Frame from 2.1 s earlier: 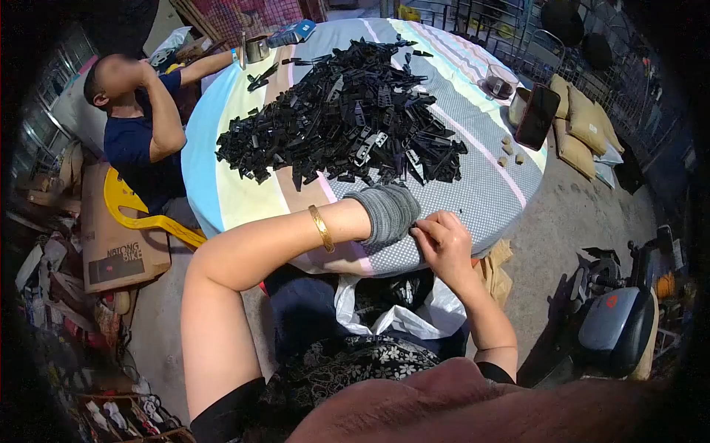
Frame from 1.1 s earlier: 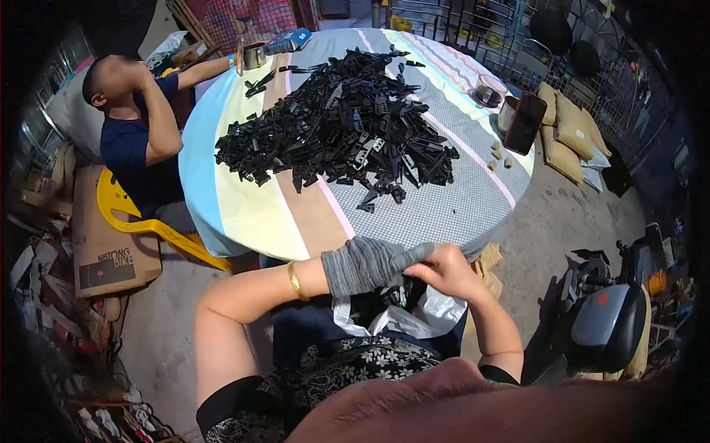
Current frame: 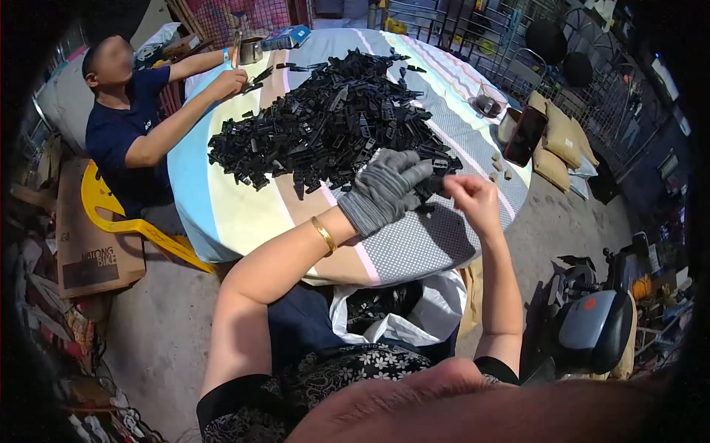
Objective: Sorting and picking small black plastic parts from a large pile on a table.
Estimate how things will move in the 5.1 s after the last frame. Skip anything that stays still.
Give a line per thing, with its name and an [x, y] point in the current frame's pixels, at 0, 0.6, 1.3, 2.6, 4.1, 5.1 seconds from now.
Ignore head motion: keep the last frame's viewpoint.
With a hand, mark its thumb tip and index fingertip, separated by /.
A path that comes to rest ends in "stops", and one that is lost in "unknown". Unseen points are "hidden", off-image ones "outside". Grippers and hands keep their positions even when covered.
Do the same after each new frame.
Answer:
black plastic part: [423, 188] [417, 224] [423, 223] [422, 226] [428, 230] hidden
left hand: [416, 195]/[426, 167] [406, 234]/[407, 222] [414, 229]/[414, 215] [415, 233]/[414, 220] [425, 229]/[425, 212] [379, 175]/[372, 162]
right hand: [446, 182]/[443, 182] [434, 221]/[432, 210] [439, 234]/[437, 223] [434, 235]/[436, 226] [435, 237]/[437, 228] [422, 199]/[424, 189]

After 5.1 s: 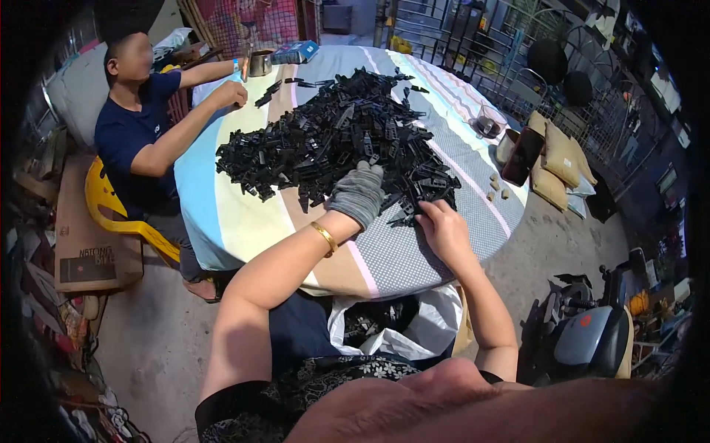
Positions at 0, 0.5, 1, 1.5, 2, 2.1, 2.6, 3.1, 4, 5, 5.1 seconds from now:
black plastic part: hidden [420, 216] [412, 244] [413, 247] [417, 248] [417, 248] [417, 246] [417, 244] [420, 245] hidden hidden
left hand: [379, 192]/[372, 179] [416, 225]/[420, 208] [402, 246]/[408, 233] [416, 253]/[420, 231] [409, 252]/[407, 239] [410, 252]/[407, 240] [409, 252]/[399, 242] [408, 250]/[398, 240] [412, 251]/[408, 235] [219, 305]/[221, 307] [234, 310]/[235, 313]
right hand: [420, 216]/[422, 206] [438, 225]/[439, 217] [444, 242]/[445, 234] [421, 254]/[424, 245] [429, 255]/[432, 246] [429, 255]/[432, 246] [429, 253]/[431, 246] [426, 250]/[428, 243] [426, 251]/[430, 247] [428, 312]/[431, 298] [432, 301]/[433, 291]

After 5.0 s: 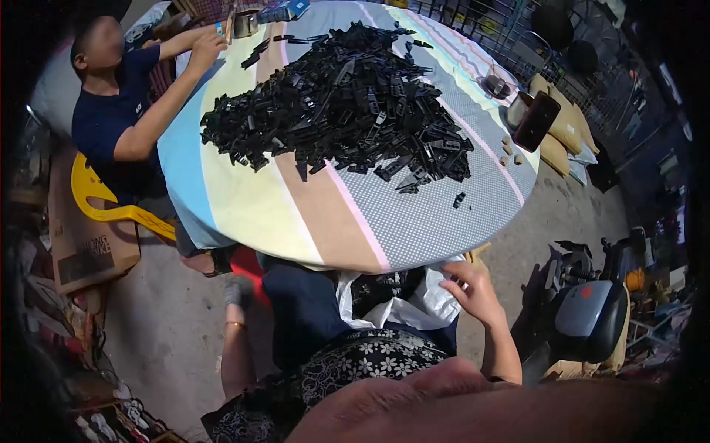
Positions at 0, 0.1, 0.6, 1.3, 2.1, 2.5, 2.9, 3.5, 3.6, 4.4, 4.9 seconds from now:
small black plastic clip: [459, 199] [459, 199] [459, 199] [467, 204] [446, 199] [450, 201] [448, 209] [446, 209] [446, 208] hidden hidden
black plastic part: hidden hidden hidden hidden hidden [438, 192] [437, 200] [436, 207] [437, 207] [445, 206] [447, 208]
left hand: [231, 274]/[233, 276] [246, 279]/[247, 281] [260, 283]/[263, 281] [195, 254]/[203, 245] [437, 168]/[439, 156] [440, 205]/[436, 186] [434, 205]/[433, 190] [429, 210]/[428, 199] [428, 210]/[427, 198] [437, 211]/[430, 201] [439, 208]/[434, 202]
right hand: [446, 285]/[449, 272] [451, 275]/[452, 265] [467, 284]/[470, 279] [463, 210]/[463, 198] [450, 207]/[452, 199] [450, 214]/[451, 204] [452, 216]/[455, 210] [450, 215]/[450, 207] [449, 215]/[451, 207] [445, 212]/[447, 206] [451, 215]/[455, 212]

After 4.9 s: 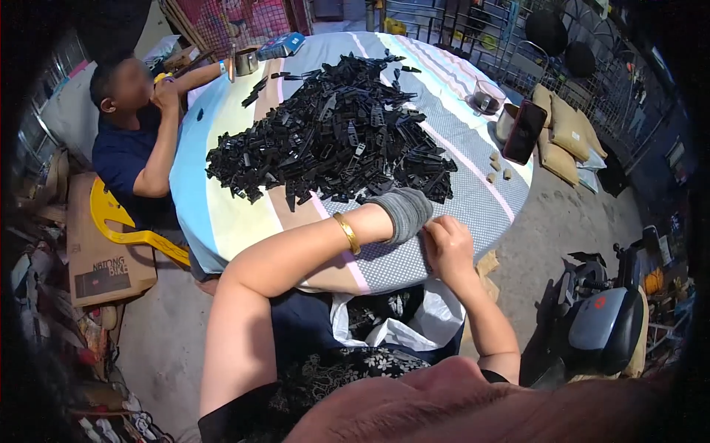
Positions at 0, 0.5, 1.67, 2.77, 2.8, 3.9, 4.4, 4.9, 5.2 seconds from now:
white woven sack: [397, 317] [397, 317] [397, 317] [401, 332] [403, 332] [400, 319] stops
black plastic part: hidden hidden hidden hidden hidden [421, 201] [419, 225] [400, 241] [392, 241]
left hand: [416, 227]/[411, 222] [417, 240]/[430, 208] [392, 194]/[392, 178] [407, 192]/[406, 184] [407, 191]/[405, 184] [415, 207]/[415, 193] [414, 229]/[416, 212] [391, 250]/[393, 232] [380, 252]/[384, 232]
right hand: [428, 234]/[431, 230] [424, 237]/[427, 227] [405, 213]/[404, 204] [370, 347]/[367, 341] [366, 347]/[362, 341] [374, 352]/[383, 356] [449, 255]/[449, 247] [439, 221]/[441, 212] [415, 253]/[408, 241]

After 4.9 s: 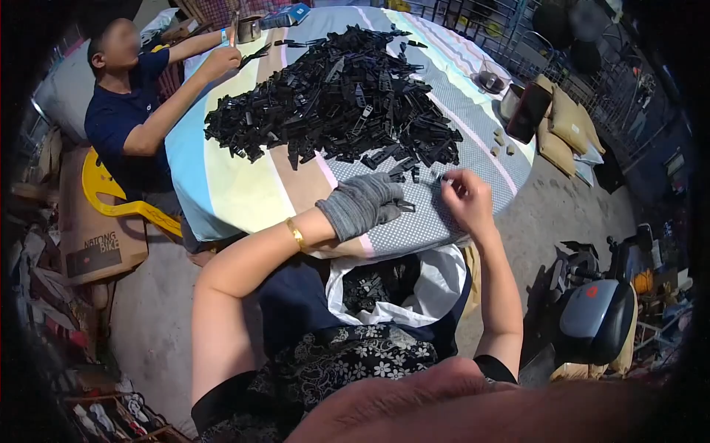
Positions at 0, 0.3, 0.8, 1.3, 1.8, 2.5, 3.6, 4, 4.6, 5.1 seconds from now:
black plastic part: [405, 206] [397, 205] [395, 207] [395, 208] [399, 208] [414, 211] [416, 228] [412, 266] hidden hidden
small black plastic clip: hidden hidden hidden hidden hidden hidden hidden hidden [415, 174] [407, 216]
left hand: [396, 214]/[398, 196] [384, 216]/[388, 196] [384, 215]/[382, 198] [386, 217]/[382, 199] [390, 215]/[384, 201] [401, 213]/[395, 204] [417, 245]/[441, 206] [413, 198]/[419, 182] [393, 177]/[407, 176] [404, 181]/[412, 164]
right hand: [444, 188]/[446, 180] [420, 219]/[413, 205] [414, 215]/[412, 204] [413, 214]/[410, 205] [412, 215]/[410, 206] [415, 216]/[418, 209] [413, 232]/[411, 230] [425, 275]/[432, 265] [419, 181]/[414, 169] [417, 219]/[417, 210]

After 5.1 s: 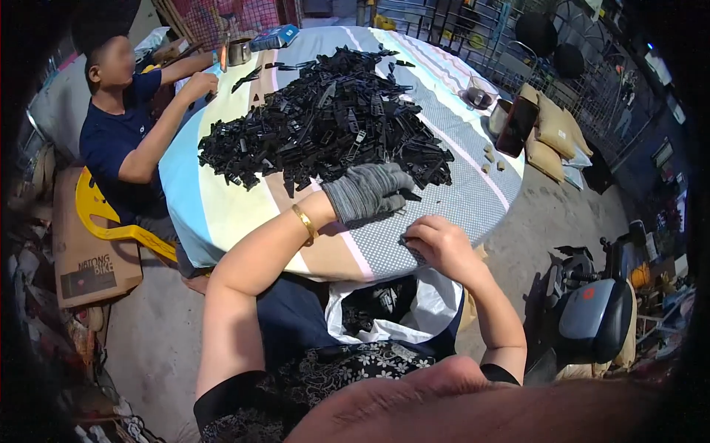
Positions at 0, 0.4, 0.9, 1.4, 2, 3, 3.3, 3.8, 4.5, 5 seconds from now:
black plastic part: [409, 196] [412, 215] [416, 216] [415, 224] [416, 227] [421, 223] [427, 224] [423, 233] hidden hidden
small black plastic clip: [404, 238] [419, 224] [426, 224] [427, 223] [424, 225] hidden hidden hidden hidden hidden
small black plastic clip: hidden hidden hidden hidden hidden hidden hidden hidden [400, 209] [410, 220]
left hand: [399, 204]/[406, 187] [407, 222]/[421, 200] [409, 227]/[407, 207] [407, 232]/[401, 219] [409, 228]/[393, 221] [415, 229]/[410, 213] [415, 230]/[412, 217] [431, 247]/[448, 214] [374, 181]/[368, 168] [388, 176]/[386, 162]
right hand: [414, 240]/[414, 231] [423, 231]/[424, 221] [433, 228]/[433, 220] [431, 232]/[430, 222] [429, 231]/[431, 224] [425, 230]/[428, 221] [428, 231]/[432, 224] [423, 239]/[425, 230] [406, 218]/[402, 208] [415, 226]/[420, 218]

